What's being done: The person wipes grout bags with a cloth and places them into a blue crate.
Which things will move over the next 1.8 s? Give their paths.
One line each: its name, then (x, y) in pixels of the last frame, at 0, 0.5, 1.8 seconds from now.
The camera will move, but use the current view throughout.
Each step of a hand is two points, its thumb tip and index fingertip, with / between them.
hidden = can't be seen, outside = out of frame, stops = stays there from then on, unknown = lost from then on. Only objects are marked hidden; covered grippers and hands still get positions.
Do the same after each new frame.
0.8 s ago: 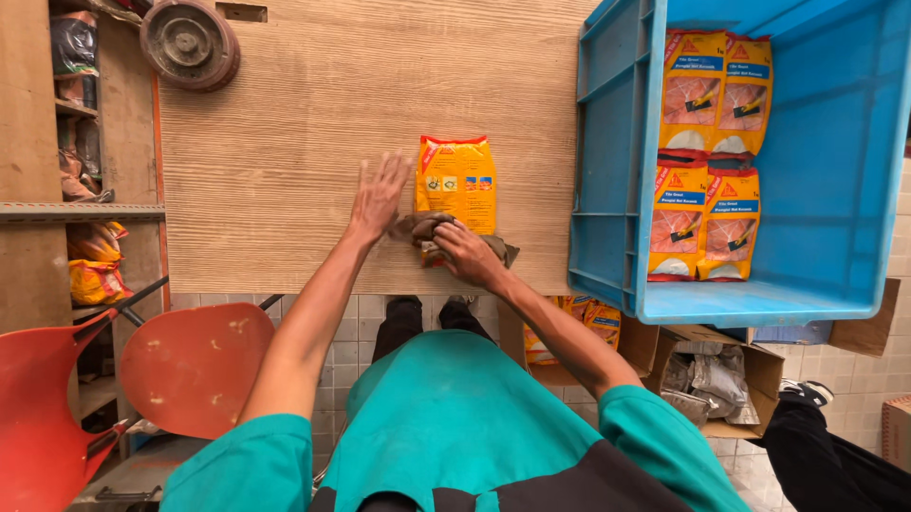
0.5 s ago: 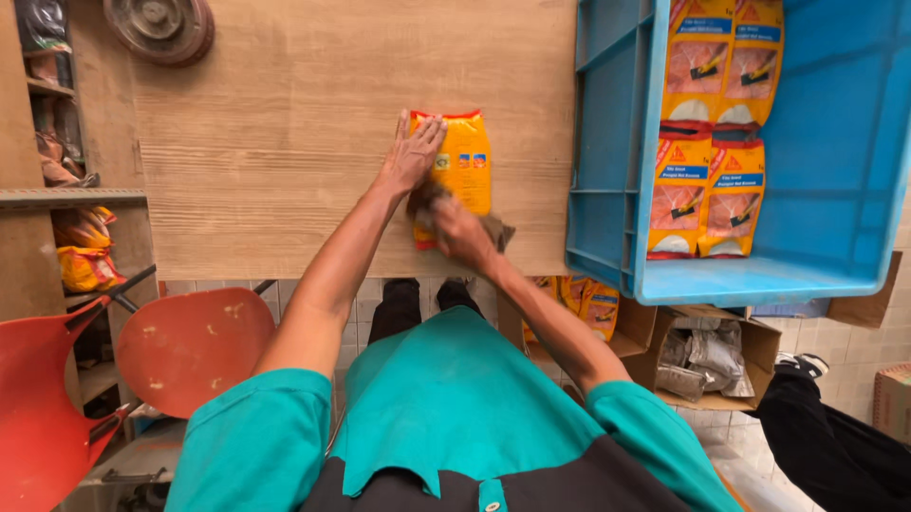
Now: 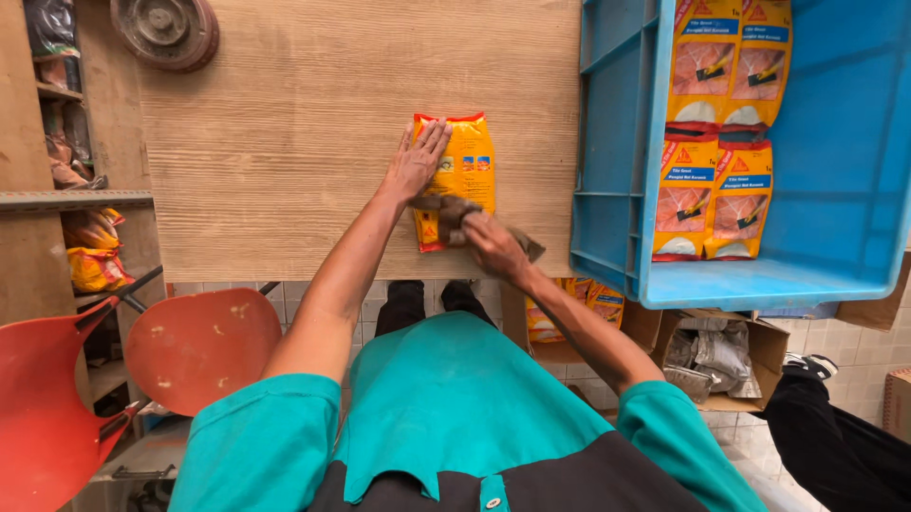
brown cloth: (463, 220) (470, 191) (539, 191)
left hand: (448, 168)/(459, 129) (442, 164)/(460, 131) (435, 212)/(423, 176)
right hand: (464, 247)/(453, 227) (460, 229)/(453, 199) (444, 199)/(465, 198)

